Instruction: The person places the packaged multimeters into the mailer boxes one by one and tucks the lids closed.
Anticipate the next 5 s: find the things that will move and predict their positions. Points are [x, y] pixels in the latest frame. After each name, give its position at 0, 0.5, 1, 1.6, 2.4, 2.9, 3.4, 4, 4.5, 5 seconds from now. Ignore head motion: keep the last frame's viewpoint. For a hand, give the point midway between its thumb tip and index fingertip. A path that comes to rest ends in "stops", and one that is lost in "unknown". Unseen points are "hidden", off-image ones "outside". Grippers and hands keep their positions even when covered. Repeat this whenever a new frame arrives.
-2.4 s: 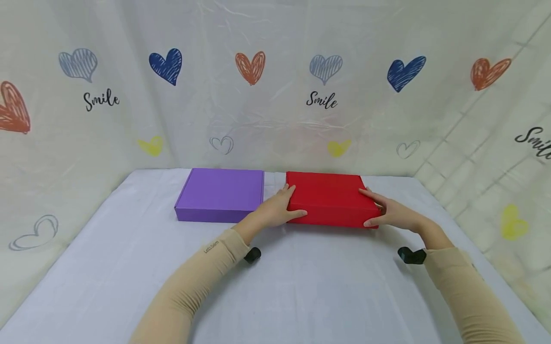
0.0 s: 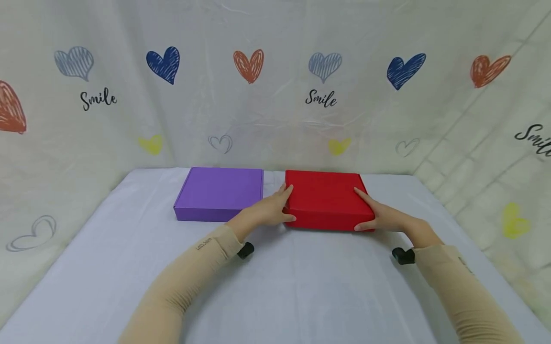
left hand: [301, 202] [294, 205] [294, 215] [292, 220] [294, 220] [295, 218] [293, 220] [293, 220] [289, 220] [287, 218]

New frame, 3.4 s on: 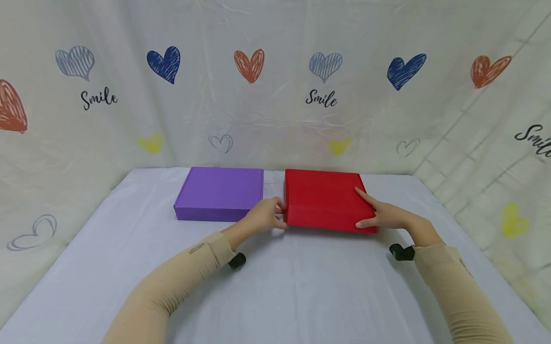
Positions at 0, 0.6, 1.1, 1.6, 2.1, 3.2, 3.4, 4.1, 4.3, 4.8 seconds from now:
left hand: [293, 220] [293, 219] [289, 220] [288, 218] [288, 218] [287, 219] [285, 213] [294, 199] stops
right hand: [364, 207] [363, 207] [359, 207] [356, 206] [356, 206] [355, 206] [355, 206] [360, 208] [368, 211] [374, 222]

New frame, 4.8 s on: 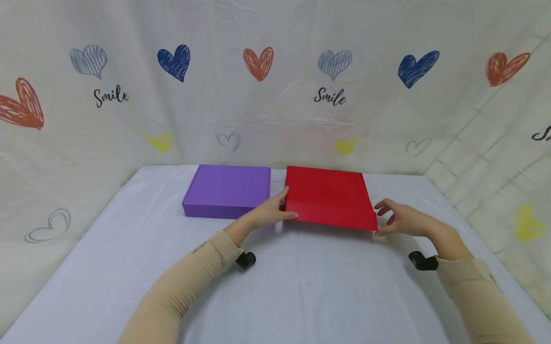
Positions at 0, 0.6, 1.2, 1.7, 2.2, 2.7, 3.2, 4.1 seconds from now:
right hand: [382, 223] [385, 228] [386, 231] [387, 229] [388, 229] [385, 223] [384, 219] [379, 212]

